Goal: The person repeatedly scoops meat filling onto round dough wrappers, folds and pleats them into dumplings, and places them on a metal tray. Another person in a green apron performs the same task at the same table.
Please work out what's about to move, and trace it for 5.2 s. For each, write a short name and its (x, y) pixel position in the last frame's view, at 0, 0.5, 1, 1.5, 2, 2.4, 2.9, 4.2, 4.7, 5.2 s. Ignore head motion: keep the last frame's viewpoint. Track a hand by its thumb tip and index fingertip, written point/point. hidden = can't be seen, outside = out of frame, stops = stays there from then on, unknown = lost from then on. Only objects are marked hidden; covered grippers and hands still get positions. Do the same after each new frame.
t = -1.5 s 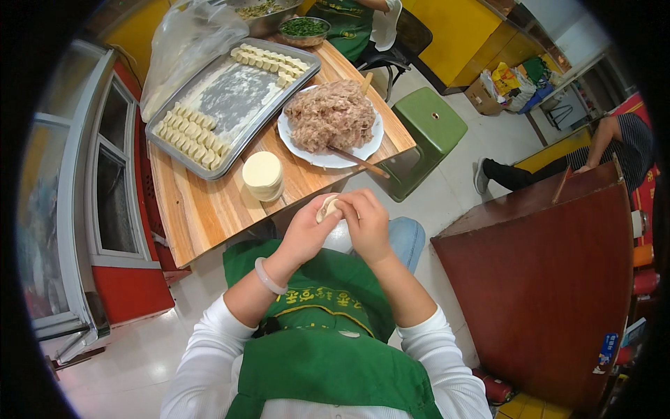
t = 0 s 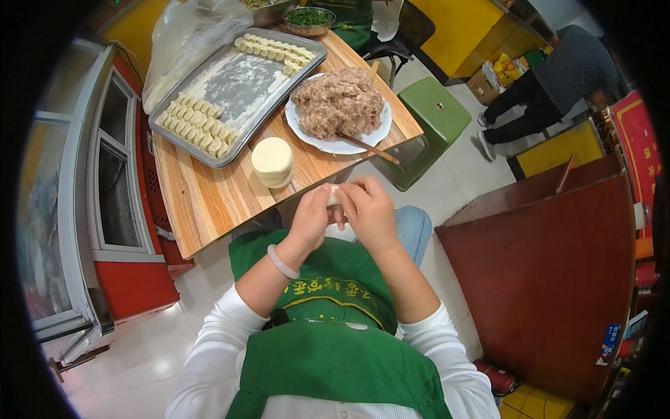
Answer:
round dumpling wrapper with filling: (334, 196) (341, 199) (343, 207) (355, 223) (339, 200) (332, 188) (337, 181) (340, 208) (334, 197) (334, 200)
left hand: (326, 186)/(346, 193) (330, 188)/(345, 192) (334, 193)/(349, 198) (346, 203)/(357, 204) (343, 199)/(331, 186) (319, 183)/(336, 195) (322, 187)/(330, 196) (336, 217)/(344, 197) (328, 207)/(333, 180) (331, 210)/(331, 184)
right hand: (344, 190)/(345, 186) (348, 187)/(329, 178) (342, 191)/(319, 186) (352, 203)/(334, 201) (358, 175)/(337, 190) (349, 178)/(339, 178) (354, 181)/(349, 177) (342, 202)/(340, 199) (352, 185)/(343, 180) (347, 190)/(344, 182)

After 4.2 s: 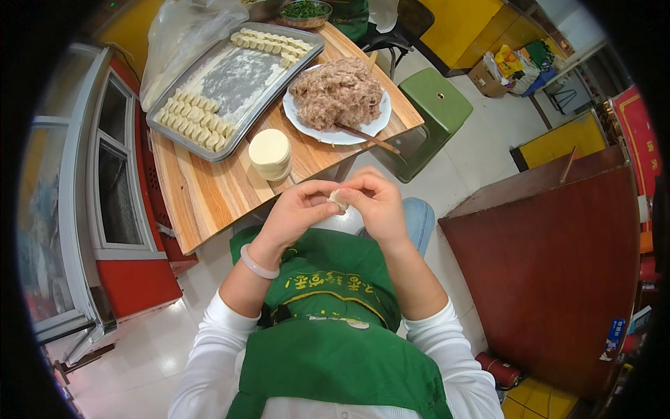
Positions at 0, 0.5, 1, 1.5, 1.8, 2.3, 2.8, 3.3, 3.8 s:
round dumpling wrapper with filling: (338, 200) (331, 188) (331, 191) (329, 179) (332, 183) (325, 186) (257, 183) (226, 106) (222, 108)
left hand: (335, 209)/(342, 189) (326, 199)/(330, 171) (329, 202)/(328, 175) (324, 191)/(323, 195) (322, 189)/(325, 198) (337, 196)/(329, 180) (284, 193)/(277, 170) (215, 193)/(211, 183) (217, 186)/(218, 179)
right hand: (340, 193)/(338, 190) (350, 176)/(341, 171) (345, 181)/(342, 173) (344, 185)/(341, 178) (348, 178)/(343, 179) (342, 179)/(338, 176) (269, 175)/(269, 171) (237, 106)/(242, 104) (238, 104)/(234, 102)

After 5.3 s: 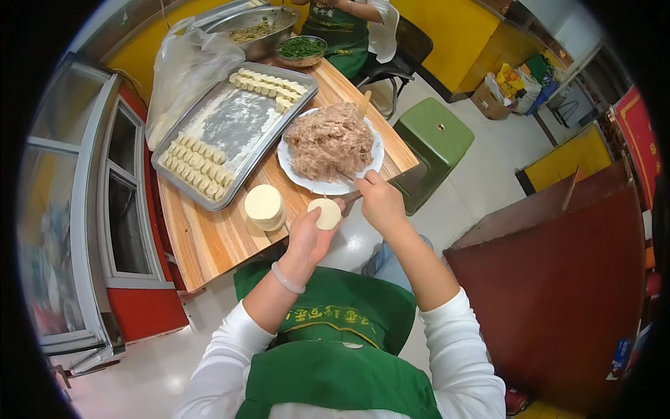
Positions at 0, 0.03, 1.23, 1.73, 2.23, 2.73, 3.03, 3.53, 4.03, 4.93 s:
wooden filling spatula: (351, 178) (351, 179) (348, 207) (344, 204) (344, 186) (357, 206) (352, 227) (353, 224) (345, 189) (358, 214)
left hand: (315, 203)/(328, 196) (313, 200)/(327, 192) (300, 189)/(319, 177) (300, 189)/(319, 176) (297, 191)/(317, 178) (306, 188)/(329, 179) (304, 203)/(333, 198) (299, 208)/(329, 205) (301, 191)/(318, 181) (298, 206)/(325, 199)
right hand: (366, 194)/(360, 186) (365, 196)/(359, 188) (374, 214)/(361, 206) (366, 216)/(353, 209) (363, 195)/(353, 190) (381, 222)/(369, 212) (375, 231)/(368, 225) (373, 223)/(369, 221) (368, 195)/(362, 190) (379, 225)/(375, 219)

